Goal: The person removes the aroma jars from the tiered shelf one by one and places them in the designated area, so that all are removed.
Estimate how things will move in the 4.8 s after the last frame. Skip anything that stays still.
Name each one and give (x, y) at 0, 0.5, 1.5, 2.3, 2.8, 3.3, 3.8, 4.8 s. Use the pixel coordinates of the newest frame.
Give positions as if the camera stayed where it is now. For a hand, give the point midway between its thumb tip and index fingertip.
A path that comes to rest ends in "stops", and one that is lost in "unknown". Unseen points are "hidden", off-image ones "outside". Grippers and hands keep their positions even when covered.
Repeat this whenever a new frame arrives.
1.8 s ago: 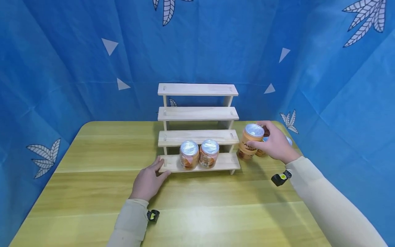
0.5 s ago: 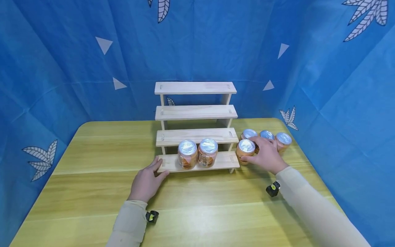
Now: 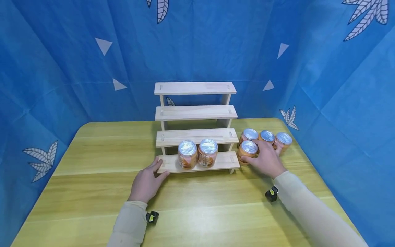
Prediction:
orange aroma jar with silver lid: (207, 153) (207, 153) (207, 153) (208, 153) (210, 153) (216, 152) (226, 151) (240, 144)
right hand: (246, 149) (250, 141) (220, 144) (206, 148) (208, 148) (215, 148) (224, 148) (239, 140)

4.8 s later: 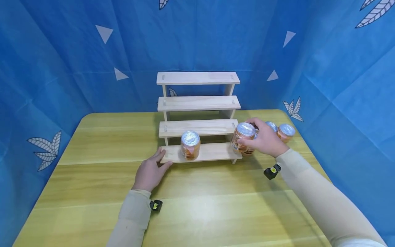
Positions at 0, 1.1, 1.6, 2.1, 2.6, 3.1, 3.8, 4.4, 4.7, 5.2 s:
orange aroma jar with silver lid: (243, 137) (273, 133) (274, 138) (269, 142) (267, 145) stops
right hand: (242, 132) (272, 128) (273, 133) (269, 137) (265, 141) (266, 139) (259, 128) (228, 128) (212, 136) (197, 144)

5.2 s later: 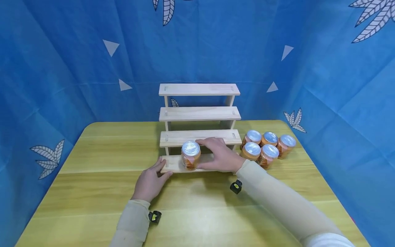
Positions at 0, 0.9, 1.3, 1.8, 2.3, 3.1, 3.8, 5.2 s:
orange aroma jar with silver lid: (191, 155) (198, 154) (206, 153) (217, 151) (228, 149) (255, 143) (288, 140) (285, 160)
right hand: (197, 153) (197, 150) (204, 149) (214, 148) (227, 146) (255, 138) (288, 133) (286, 154)

